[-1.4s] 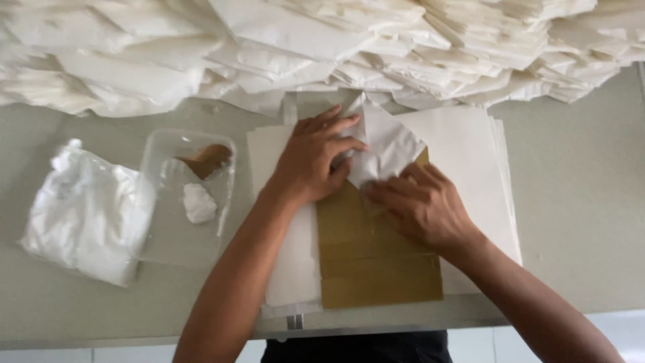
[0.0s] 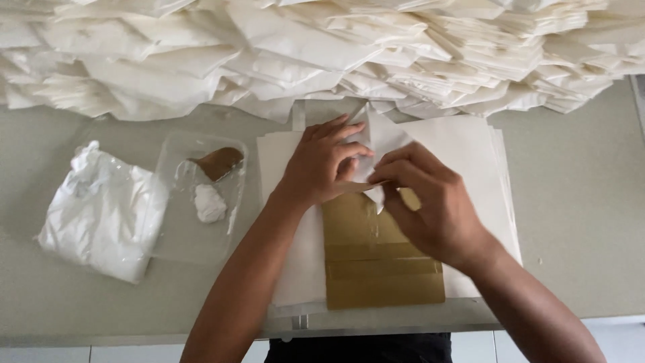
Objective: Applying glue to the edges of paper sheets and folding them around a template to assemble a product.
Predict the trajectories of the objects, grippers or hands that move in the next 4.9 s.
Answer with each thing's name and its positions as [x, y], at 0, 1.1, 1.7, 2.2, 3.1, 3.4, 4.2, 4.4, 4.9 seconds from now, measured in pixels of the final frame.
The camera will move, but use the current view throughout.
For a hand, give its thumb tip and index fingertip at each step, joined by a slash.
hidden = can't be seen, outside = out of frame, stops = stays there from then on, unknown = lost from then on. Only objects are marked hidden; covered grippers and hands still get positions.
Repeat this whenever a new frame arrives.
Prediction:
small cardboard glue spreader: [357, 187] [233, 192] [232, 184] stops
folded white paper sheet: [381, 149] [385, 157] [380, 160] [380, 163] [382, 166] [382, 167] [377, 171] [377, 171] [381, 167]
right hand: [386, 188]/[365, 181] [265, 177]/[248, 176] [386, 109]/[378, 102] [373, 109]/[364, 101] [376, 108]/[371, 99] [380, 121]/[373, 112] [382, 153]/[376, 153] [387, 162]/[380, 157] [399, 151]/[382, 127]

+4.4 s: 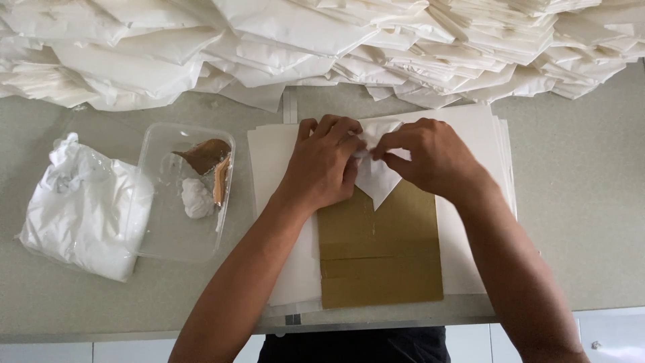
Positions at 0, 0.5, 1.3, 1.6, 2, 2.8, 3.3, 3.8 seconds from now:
folded white paper sheet: [374, 164] [379, 161] [379, 151] [377, 151] [375, 150] [377, 144] [377, 136] [374, 135]
left hand: [354, 160]/[362, 150] [354, 164]/[368, 154] [356, 172]/[351, 173] [361, 164]/[355, 166] [360, 160]/[354, 159] [366, 167]/[371, 150] [334, 148]/[374, 122] [347, 149]/[360, 127]
right hand: [385, 155]/[377, 150] [398, 143]/[380, 118] [401, 166]/[405, 165] [396, 163]/[401, 164] [390, 156]/[397, 152] [378, 168]/[375, 143] [400, 146]/[388, 130] [381, 150]/[389, 121]

